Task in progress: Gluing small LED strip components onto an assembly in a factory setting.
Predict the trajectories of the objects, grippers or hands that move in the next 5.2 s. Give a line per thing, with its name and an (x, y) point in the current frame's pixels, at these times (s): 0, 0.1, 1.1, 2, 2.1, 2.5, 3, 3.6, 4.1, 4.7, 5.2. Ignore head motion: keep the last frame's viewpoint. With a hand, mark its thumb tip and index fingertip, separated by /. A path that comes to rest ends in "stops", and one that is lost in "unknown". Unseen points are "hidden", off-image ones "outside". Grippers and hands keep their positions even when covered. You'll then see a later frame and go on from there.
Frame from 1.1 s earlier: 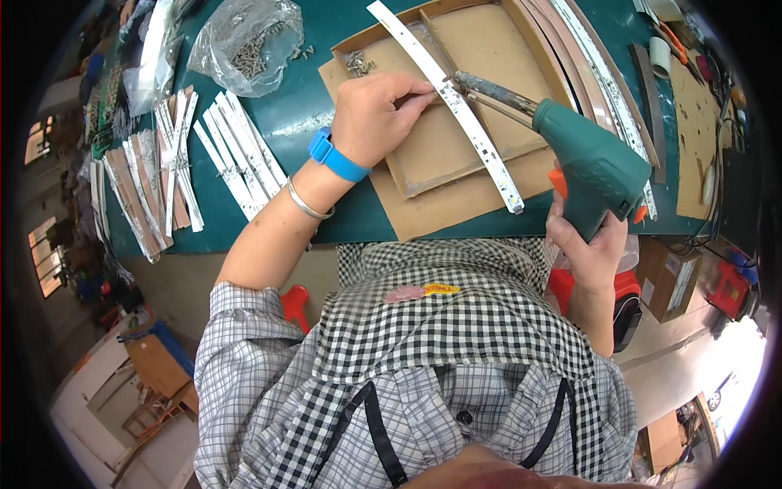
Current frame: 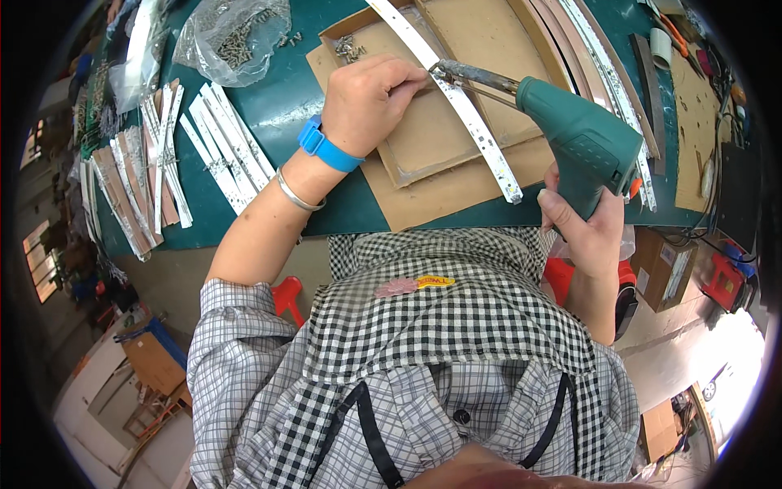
green soldering gun: (579, 137) (590, 135) (654, 150) (731, 213) (729, 229) (693, 237) (682, 249) (685, 250) (679, 248) (685, 238) (664, 171)
white LED strip: (451, 89) (452, 90) (436, 80) (261, 141) (268, 140) hidden hidden hidden hidden hidden hidden
left hand: (412, 81)/(419, 74) (414, 80)/(420, 73) (486, 196)/(512, 175) (285, 231)/(305, 218) (290, 228)/(312, 214) (571, 108)/(611, 107) (573, 70)/(601, 72) (550, 64)/(582, 66) (545, 81)/(568, 70) (594, 64)/(626, 74) (581, 56)/(609, 73)
right hand: (538, 196)/(551, 173) (549, 192)/(561, 164) (611, 194)/(621, 142) (688, 209)/(709, 179) (690, 219)/(710, 197) (653, 231)/(679, 214) (649, 242)/(669, 223) (652, 243)/(655, 239) (643, 241)/(665, 223) (649, 230)/(671, 211) (618, 168)/(643, 165)

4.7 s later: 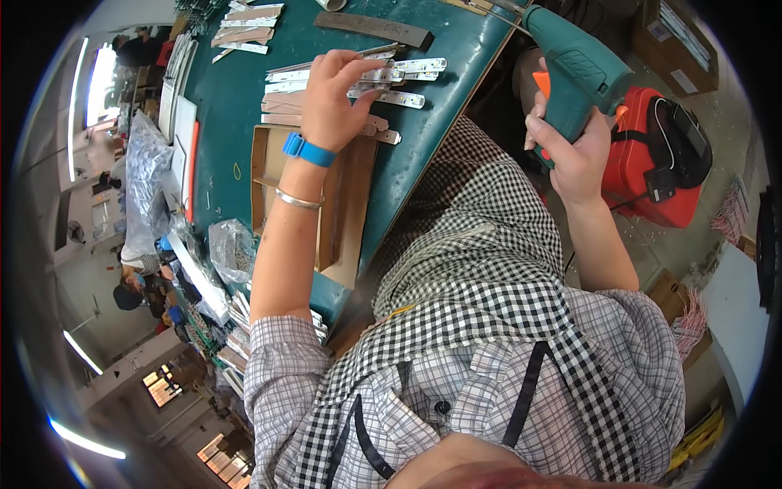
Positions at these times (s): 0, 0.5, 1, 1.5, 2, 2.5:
green soldering gun: (577, 66) (487, 60) (488, 62) (522, 37) (512, 29) (498, 46)
left hand: (371, 87)/(379, 64) (360, 98)/(376, 81) (382, 115)/(400, 86) (385, 118)/(403, 83) (390, 139)/(400, 99) (414, 161)/(395, 103)
right hand: (531, 122)/(538, 71) (455, 123)/(464, 90) (445, 126)/(452, 97) (467, 90)/(487, 46) (454, 90)/(479, 43) (442, 112)/(454, 58)

